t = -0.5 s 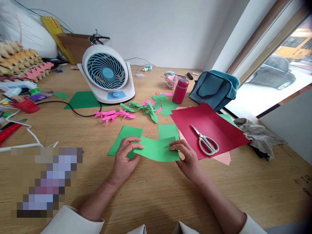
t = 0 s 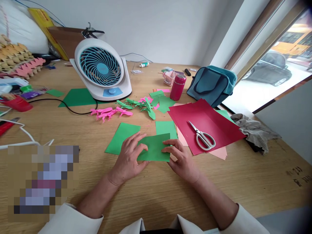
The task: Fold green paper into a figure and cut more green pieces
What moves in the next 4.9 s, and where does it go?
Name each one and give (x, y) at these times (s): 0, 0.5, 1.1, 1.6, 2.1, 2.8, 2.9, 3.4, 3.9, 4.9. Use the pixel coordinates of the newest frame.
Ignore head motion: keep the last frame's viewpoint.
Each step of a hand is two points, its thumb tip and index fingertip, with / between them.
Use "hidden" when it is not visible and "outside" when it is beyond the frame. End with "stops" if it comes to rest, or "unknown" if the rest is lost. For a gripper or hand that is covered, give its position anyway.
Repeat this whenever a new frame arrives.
green paper sheet: (154, 148) (152, 154) (152, 153) (152, 154) (153, 154) (153, 157) (153, 155) (151, 155) (147, 161) (149, 161)
left hand: (147, 158)/(147, 153) (155, 172)/(148, 159) (151, 161)/(149, 158) (151, 160)/(149, 159) (150, 158)/(149, 158) (149, 157)/(147, 161) (149, 156)/(145, 161) (147, 155)/(141, 160) (146, 151)/(144, 158) (146, 152)/(143, 157)
right hand: (169, 156)/(162, 153) (162, 167)/(157, 165) (162, 158)/(163, 157) (162, 155)/(166, 159) (162, 154)/(168, 159) (159, 161)/(165, 160) (160, 159)/(166, 159) (164, 151)/(169, 155) (162, 154)/(168, 158) (162, 152)/(166, 154)

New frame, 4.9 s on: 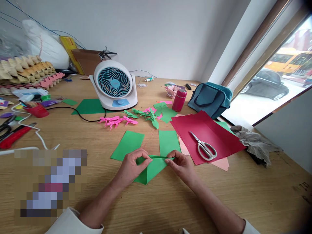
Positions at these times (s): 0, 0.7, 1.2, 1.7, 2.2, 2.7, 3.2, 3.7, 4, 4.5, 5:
left hand: (151, 158)/(148, 163) (150, 158)/(149, 163) (150, 158)/(149, 161) (152, 160)/(149, 163) (151, 159)/(148, 162) (151, 159)/(151, 159) (156, 166)/(153, 163) (155, 164)/(152, 167) stops
right hand: (166, 159)/(169, 162) (166, 157)/(166, 155) (168, 156)/(168, 156) (169, 155)/(167, 152) (169, 155)/(167, 152) (169, 155)/(168, 153) (167, 159)/(167, 158) stops

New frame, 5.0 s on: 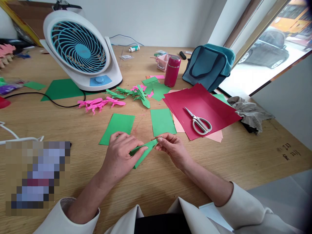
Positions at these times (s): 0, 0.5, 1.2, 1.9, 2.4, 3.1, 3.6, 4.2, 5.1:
green paper sheet: (146, 150) (145, 151) (145, 151) (144, 151) (143, 151) (140, 158) (140, 159) (147, 156) (133, 158)
left hand: (145, 145)/(142, 149) (145, 146)/(142, 150) (145, 145)/(141, 149) (145, 146)/(140, 149) (144, 145)/(139, 149) (143, 150)/(139, 153) (142, 152)/(137, 151) (145, 154)/(146, 156) (154, 171)/(153, 155)
right hand: (158, 138)/(158, 139) (158, 139)/(158, 139) (159, 137)/(157, 140) (160, 136)/(159, 140) (160, 136)/(160, 140) (158, 146)/(156, 147) (161, 148)/(153, 152) (160, 149)/(153, 151) (161, 164)/(152, 155)

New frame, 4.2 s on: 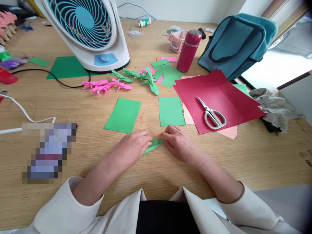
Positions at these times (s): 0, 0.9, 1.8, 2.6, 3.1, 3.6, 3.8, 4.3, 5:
green paper sheet: (152, 145) (138, 145) (137, 145) (136, 145) (137, 146) (137, 145) (137, 145) (136, 145) (139, 146)
left hand: (150, 143)/(151, 145) (158, 160)/(157, 144) (159, 162)/(156, 143) (162, 170)/(154, 145) (165, 178)/(154, 147) (165, 177)/(154, 147) (164, 176)/(154, 147) (164, 175)/(154, 147) (151, 189)/(142, 157)
right hand: (166, 139)/(158, 140) (166, 155)/(157, 144) (162, 158)/(157, 143) (161, 153)/(150, 142) (158, 157)/(152, 142) (158, 165)/(156, 144) (157, 165)/(160, 142) (149, 169)/(150, 143) (146, 167)/(144, 146)

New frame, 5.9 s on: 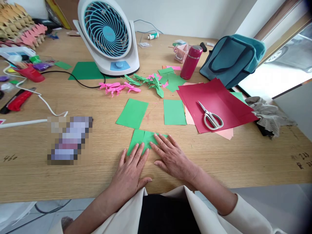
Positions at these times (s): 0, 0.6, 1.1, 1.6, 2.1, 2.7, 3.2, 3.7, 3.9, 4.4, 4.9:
green paper sheet: (145, 140) (145, 141) (148, 139) (156, 146) (163, 118) (161, 114) (163, 113) (159, 112) (153, 112) (153, 110) (148, 116)
left hand: (153, 178)/(149, 150) (141, 146)/(133, 134) (145, 145)/(137, 132) (146, 143)/(146, 130) (155, 111)/(151, 114) (152, 110)/(148, 115) (162, 122)/(155, 127) (153, 113)/(147, 119) (145, 108)/(139, 113) (150, 112)/(144, 115) (151, 117)/(147, 116)
right hand: (154, 163)/(151, 143) (158, 144)/(155, 132) (153, 144)/(152, 130) (158, 140)/(160, 137) (170, 116)/(172, 121) (159, 126)/(161, 129) (156, 128)/(164, 133) (156, 129)/(158, 133) (155, 133)/(160, 137) (154, 135)/(159, 138) (161, 124)/(165, 115)

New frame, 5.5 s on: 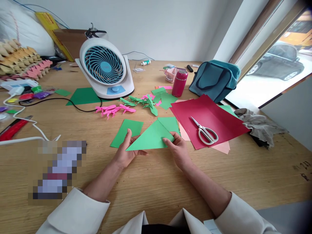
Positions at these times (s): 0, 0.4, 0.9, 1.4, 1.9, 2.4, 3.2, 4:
green paper sheet: (155, 138) (156, 137) (153, 128) (162, 136) (154, 145) (137, 132) (134, 126) (136, 128)
white-handled scissors: (204, 132) (204, 132) (204, 132) (204, 132) (204, 132) (201, 130) (174, 140) (163, 162)
left hand: (134, 130)/(147, 138) (145, 143)/(149, 142) (144, 139)/(142, 141) (147, 146)/(154, 135) (149, 142)/(152, 142) (138, 134)/(137, 130) (135, 134)/(135, 123) (137, 137)/(136, 123)
right hand: (164, 138)/(167, 137) (166, 136)/(170, 133) (168, 134)/(172, 128) (162, 139)/(163, 138) (157, 145)/(157, 137) (205, 136)/(208, 136) (171, 147)/(171, 146) (159, 167)/(163, 172)

